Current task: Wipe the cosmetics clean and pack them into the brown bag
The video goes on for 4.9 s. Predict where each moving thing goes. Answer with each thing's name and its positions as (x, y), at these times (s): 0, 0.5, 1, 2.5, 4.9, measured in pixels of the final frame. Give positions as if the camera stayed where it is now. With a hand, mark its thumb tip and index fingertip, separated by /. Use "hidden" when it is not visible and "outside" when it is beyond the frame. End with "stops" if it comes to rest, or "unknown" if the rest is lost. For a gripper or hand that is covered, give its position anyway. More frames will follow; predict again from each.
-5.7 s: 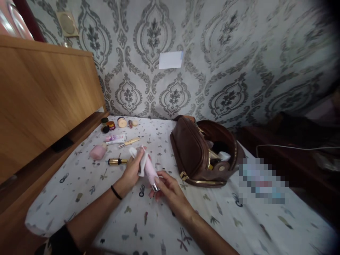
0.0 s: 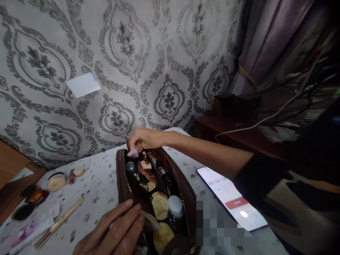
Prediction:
right hand: (139, 148)/(133, 154) (138, 147)/(134, 152) (134, 171)/(121, 150) (148, 155)/(142, 156) (138, 154)/(133, 158)

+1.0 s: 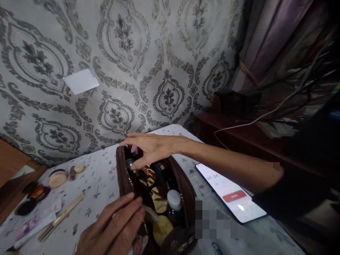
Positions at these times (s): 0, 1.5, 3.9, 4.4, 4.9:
white wipe: (139, 246) outside hidden hidden hidden
pink tube with silver cap: (134, 149) (137, 148) (132, 147) (134, 146) (123, 156)
left hand: (129, 226)/(144, 211) outside/(116, 228) unknown
right hand: (134, 166)/(121, 146) (147, 151)/(141, 152) (137, 151)/(133, 154) (141, 149)/(132, 153) unknown

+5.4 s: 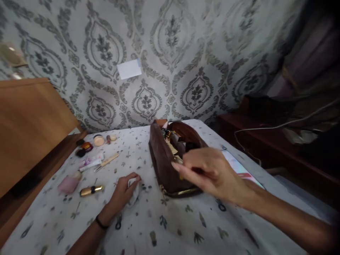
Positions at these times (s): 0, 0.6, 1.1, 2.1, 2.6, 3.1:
white wipe: (134, 190) (122, 188) (93, 165) (69, 182) (71, 183) hidden
left hand: (140, 176)/(141, 184) (125, 187)/(127, 188) (94, 162)/(95, 162) (75, 176)/(73, 176) (76, 179)/(74, 174) unknown
right hand: (174, 164)/(196, 180) (116, 203)/(128, 213) (129, 191)/(126, 195) (132, 186)/(129, 191) stops

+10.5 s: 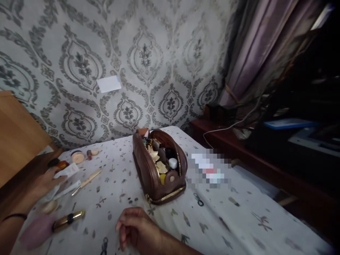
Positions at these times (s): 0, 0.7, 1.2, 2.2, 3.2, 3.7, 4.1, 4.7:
white wipe: (59, 177) (114, 231) (104, 207) (82, 215) (124, 227) (119, 224) (148, 190) (149, 184)
white and purple printed tube: (68, 171) (119, 217) outside (103, 233) (126, 204) (149, 208) (188, 159) (167, 152)
left hand: (67, 172)/(61, 172) (120, 223)/(118, 222) (113, 194)/(119, 207) (90, 214)/(93, 216) (129, 237)/(123, 229) (121, 206)/(131, 222) (138, 193)/(153, 170) (136, 182)/(154, 166)
right hand: (119, 219)/(118, 229) (117, 215)/(114, 226) (112, 227)/(112, 236) (111, 244)/(101, 237) (133, 218)/(122, 202) (157, 207)/(160, 235) (202, 155)/(209, 183) (168, 145)/(179, 157)

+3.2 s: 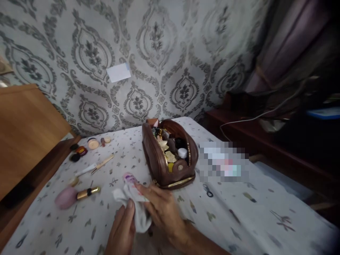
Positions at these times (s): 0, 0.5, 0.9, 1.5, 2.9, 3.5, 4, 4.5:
white wipe: (134, 205) (129, 201) (156, 176) (157, 171) (160, 170) (117, 183) (55, 184) (57, 178)
white and purple printed tube: (135, 186) (156, 191) (200, 147) (177, 140) (164, 146) hidden hidden hidden
left hand: (137, 213)/(133, 207) (131, 187)/(140, 202) (146, 178)/(162, 158) (145, 168)/(163, 154) (147, 170)/(165, 151) (113, 186)/(120, 175) (57, 189)/(59, 186) (58, 181)/(60, 179)
right hand: (141, 198)/(132, 184) (164, 190)/(166, 215) (217, 142)/(223, 173) (179, 133)/(190, 146) (170, 144)/(168, 148) (181, 167)/(187, 182) (139, 210)/(150, 227) (118, 223)/(123, 235)

